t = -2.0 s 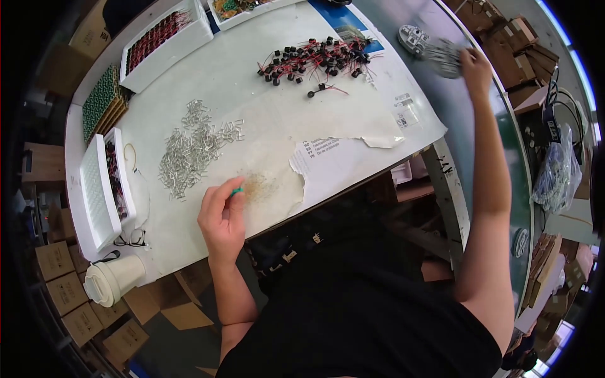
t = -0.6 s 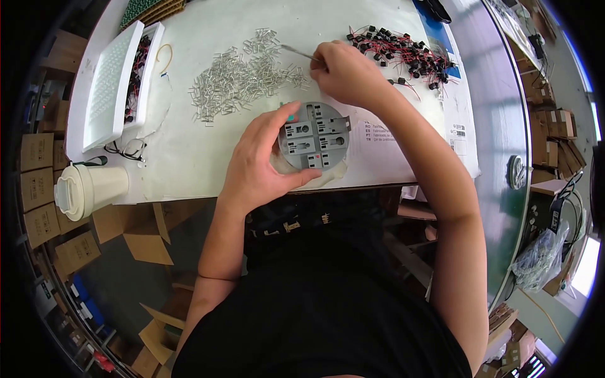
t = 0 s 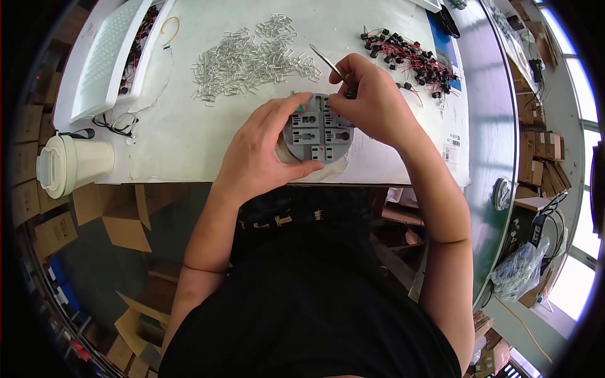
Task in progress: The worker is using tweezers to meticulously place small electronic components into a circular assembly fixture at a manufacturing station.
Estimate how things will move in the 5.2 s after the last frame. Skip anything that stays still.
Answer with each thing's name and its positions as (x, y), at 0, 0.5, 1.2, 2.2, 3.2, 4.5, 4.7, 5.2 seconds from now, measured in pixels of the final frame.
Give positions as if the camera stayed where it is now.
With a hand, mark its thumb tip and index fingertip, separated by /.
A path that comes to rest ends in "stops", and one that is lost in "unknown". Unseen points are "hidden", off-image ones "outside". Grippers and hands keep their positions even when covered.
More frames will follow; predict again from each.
round gray plastic housing: (318, 130) (317, 131) (321, 130) (323, 134) (328, 137) stops
metal tweezers: (333, 67) (325, 73) (367, 67) (415, 69) (403, 105) (412, 106) (400, 113) (371, 123)
small green cap: (300, 109) (301, 109) (281, 107) (326, 108) hidden hidden hidden (328, 104)
black component with red leads: (407, 86) (407, 86) hidden (428, 93) (362, 109) (363, 114) (356, 114) (349, 133)
left hand: (316, 165)/(308, 96) (316, 165)/(309, 97) (296, 123)/(285, 82) (331, 126)/(328, 95) (338, 115)/(335, 106) (352, 117)/(352, 115) (347, 116)/(346, 115) (317, 136)/(312, 134)
right hand: (334, 100)/(337, 84) (329, 101)/(332, 86) (350, 78)/(348, 91) (405, 79)/(406, 77) (359, 118)/(358, 106) (359, 123)/(359, 106) (353, 119)/(354, 103) (351, 139)/(351, 125)

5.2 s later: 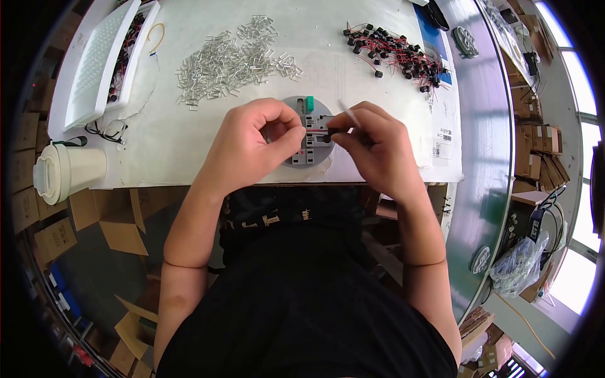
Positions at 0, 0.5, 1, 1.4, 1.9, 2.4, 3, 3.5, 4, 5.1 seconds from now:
round gray plastic housing: (304, 132) (301, 133) (298, 138) (301, 138) (331, 138) (330, 129) (330, 128) (335, 128) (332, 130) (499, 174)
metal tweezers: (354, 120) (318, 160) (370, 114) (369, 129) (356, 104) (331, 136) (331, 135) (321, 133) (322, 132) (512, 180)
left hand: (300, 136)/(294, 134) (305, 158)/(300, 106) (305, 165)/(301, 95) (311, 158)/(312, 90) (308, 173)/(300, 97) (317, 172)/(313, 96) (318, 171)/(314, 94) (320, 170)/(316, 93) (320, 171)/(315, 92) (265, 123)/(268, 113)
right hand: (334, 138)/(334, 123) (332, 155)/(330, 144) (350, 95)/(330, 124) (373, 127)/(330, 133) (368, 108)/(368, 116) (344, 140)/(361, 145) (342, 140)/(358, 145) (340, 145)/(348, 144) (350, 140)/(350, 140) (510, 177)/(509, 181)

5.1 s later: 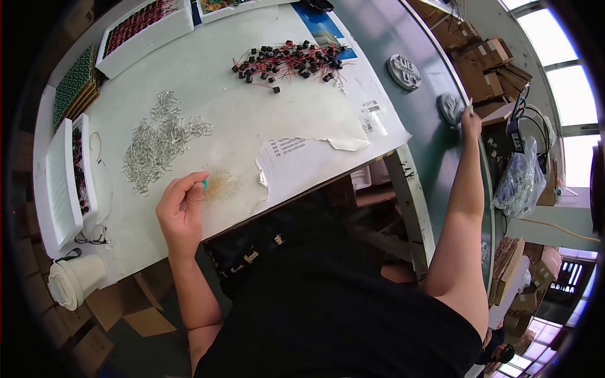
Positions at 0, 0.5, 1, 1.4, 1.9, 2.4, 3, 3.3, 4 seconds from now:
round gray plastic housing: (450, 109) (449, 136) stops
round gray plastic housing: (404, 72) (401, 65) (240, 176) (233, 174) (233, 174) (241, 170) (243, 171) (239, 173) (239, 176)
metal tweezers: (470, 106) (416, 88) (282, 73) (274, 134) (292, 150) (264, 173) (320, 123) (292, 146) (181, 100)
small green cap: (205, 184) (212, 188) (234, 162) (198, 153) (218, 181) (218, 159) hidden hidden hidden
black component with red leads: (276, 90) (276, 90) (276, 90) (250, 152) (258, 161) (261, 166) (264, 171) (263, 171) (259, 172)
left hand: (200, 183)/(199, 173) (217, 195)/(206, 177) (258, 204)/(233, 148) (218, 162)/(204, 144) (238, 177)/(234, 176) (244, 173)/(224, 152) (252, 173)/(223, 138) (254, 171)/(224, 137) (248, 182)/(212, 151)
right hand: (466, 104)/(468, 109) (403, 85)/(407, 82) (279, 98)/(277, 85) (259, 154)/(255, 138) (264, 169)/(259, 155) (279, 171)/(275, 167) (285, 116)/(279, 149) (266, 135)/(271, 161) (198, 114)/(194, 109)

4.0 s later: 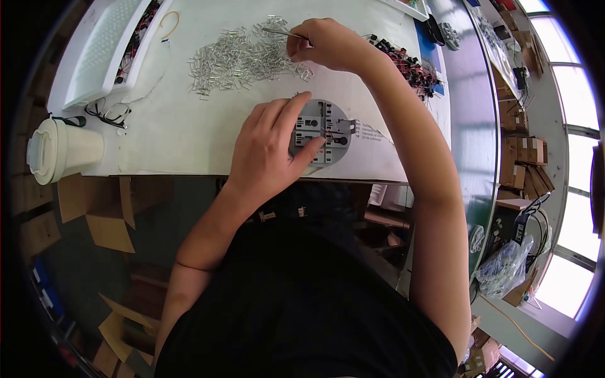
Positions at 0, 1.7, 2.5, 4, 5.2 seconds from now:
metal tweezers: (287, 34) (351, 84) (343, 87) (363, 79) (361, 81)
small green cap: hidden (308, 108) (302, 106) (309, 107) (320, 99)
left hand: (317, 144)/(306, 96) (313, 161)/(314, 98) (311, 163)/(311, 96) (305, 104)/(307, 90) (318, 109)/(322, 91)
right hand: (295, 56)/(293, 50) (329, 102)/(337, 108) (329, 106)/(330, 105) (352, 86)/(343, 100) (352, 89)/(341, 98)

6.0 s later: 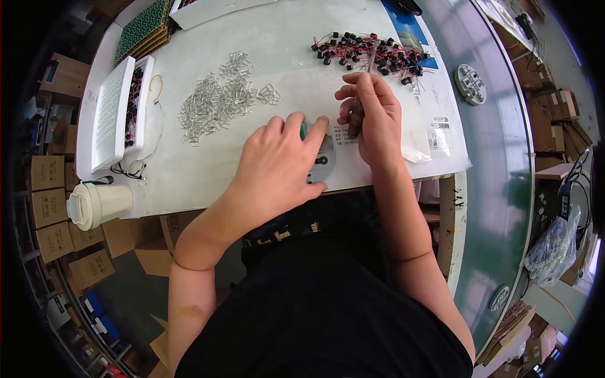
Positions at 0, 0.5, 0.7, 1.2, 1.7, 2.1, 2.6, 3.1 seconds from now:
round gray plastic housing: (305, 156) (299, 141) (306, 143) (309, 140) (306, 141) (305, 141) (305, 140) (309, 139)
metal tweezers: (367, 74) (315, 113) (316, 140) (311, 144) (310, 144) (302, 144) (302, 140) (313, 138)
left hand: (315, 184)/(321, 123) (307, 184)/(269, 117) (312, 183)/(279, 112) stops
right hand: (359, 75)/(340, 81) (323, 117)/(332, 124) (324, 142)/(345, 145) (321, 148)/(344, 152) (321, 147)/(341, 152) (318, 146)/(338, 146) (324, 144)/(336, 145) (331, 146)/(343, 142)

